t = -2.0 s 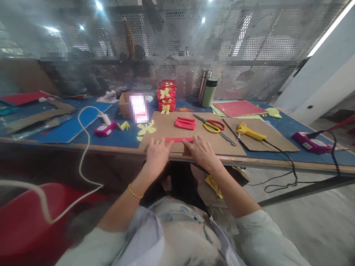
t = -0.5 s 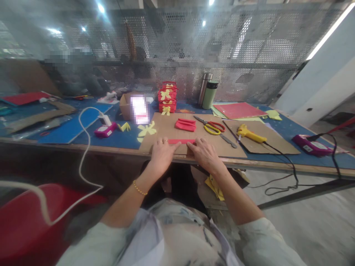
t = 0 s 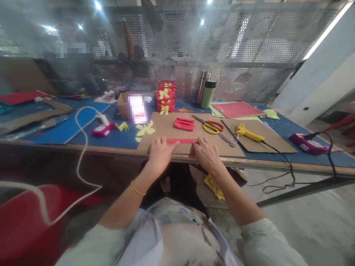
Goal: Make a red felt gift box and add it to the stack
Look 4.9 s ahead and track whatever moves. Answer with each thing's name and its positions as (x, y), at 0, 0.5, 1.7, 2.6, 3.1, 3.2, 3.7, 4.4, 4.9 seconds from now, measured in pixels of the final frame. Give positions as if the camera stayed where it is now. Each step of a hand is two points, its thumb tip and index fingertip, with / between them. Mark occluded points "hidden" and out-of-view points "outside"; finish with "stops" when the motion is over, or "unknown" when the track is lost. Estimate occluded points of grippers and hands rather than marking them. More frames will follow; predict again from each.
left hand: (167, 147)/(177, 142) (167, 147)/(178, 142) (163, 147)/(167, 142) (163, 145)/(165, 144) (161, 145)/(163, 147) (162, 145)/(163, 147) (162, 146)/(164, 147) (168, 150)/(175, 140) (169, 150)/(176, 140)

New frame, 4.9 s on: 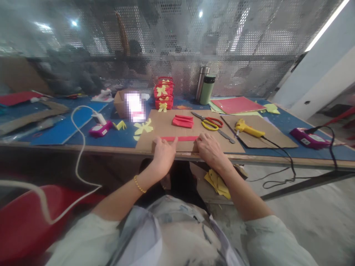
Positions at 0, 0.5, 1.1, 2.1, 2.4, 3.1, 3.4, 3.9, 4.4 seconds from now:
left hand: (168, 149)/(175, 138) (167, 147)/(175, 138) (168, 148)/(175, 138) (158, 145)/(161, 147) (176, 138)/(169, 139) (184, 138)/(176, 140) stops
right hand: (199, 145)/(198, 147) (195, 144)/(192, 142) (192, 141)/(191, 142) (188, 147)/(187, 148) (187, 147)/(187, 149) (190, 146)/(191, 148) (197, 142)/(200, 145) (189, 140)/(190, 141) (197, 140)/(199, 140)

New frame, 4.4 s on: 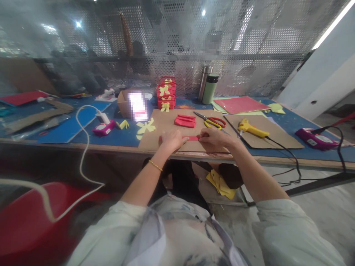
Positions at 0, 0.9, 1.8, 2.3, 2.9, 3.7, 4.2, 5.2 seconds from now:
left hand: (188, 138)/(179, 138) (187, 138)/(178, 140) (164, 140)/(161, 144) (168, 134)/(167, 135) (192, 151)/(191, 140) (190, 150)/(190, 140) (181, 141)/(179, 140) (179, 136)/(179, 138)
right hand: (200, 139)/(201, 140) (189, 141)/(194, 142) (190, 140)/(194, 141) (191, 140)/(195, 141) (194, 139)/(199, 140) (191, 139)/(190, 141) (192, 140)/(192, 143) (191, 137)/(191, 140)

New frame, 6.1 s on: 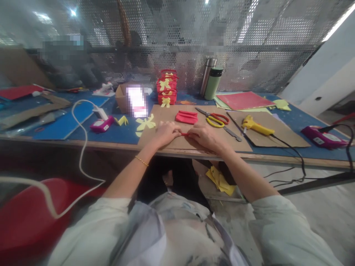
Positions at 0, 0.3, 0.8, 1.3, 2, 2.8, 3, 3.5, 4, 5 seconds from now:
right hand: (189, 134)/(188, 137) (188, 132)/(187, 137) (190, 132)/(190, 134) (195, 132)/(193, 135) (199, 132)/(195, 134) unknown

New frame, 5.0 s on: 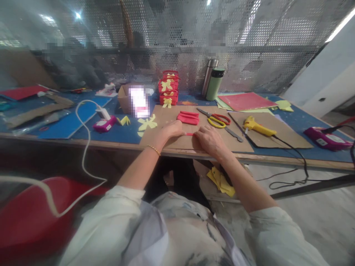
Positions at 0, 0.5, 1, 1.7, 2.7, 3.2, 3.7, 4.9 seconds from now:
left hand: (186, 135)/(180, 135) (186, 134)/(179, 135) (186, 135)/(180, 135) (186, 135)/(180, 136) (172, 133)/(172, 132) (171, 132)/(171, 133) (168, 132)/(169, 133) (169, 135)/(169, 136)
right hand: (197, 136)/(196, 140) (188, 144)/(194, 144) (190, 140)/(197, 142) (189, 137)/(191, 139) (187, 139)/(190, 139) stops

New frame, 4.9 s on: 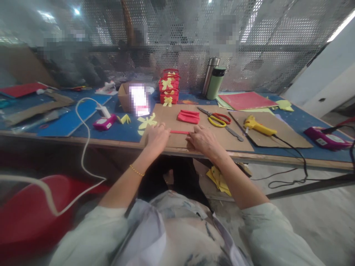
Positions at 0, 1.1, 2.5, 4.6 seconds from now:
left hand: (170, 134)/(169, 135) (190, 141)/(187, 132) (173, 140)/(169, 133) (175, 137)/(168, 137)
right hand: (187, 138)/(191, 139) (198, 138)/(202, 141) (186, 138)/(188, 139) (188, 135)/(189, 136)

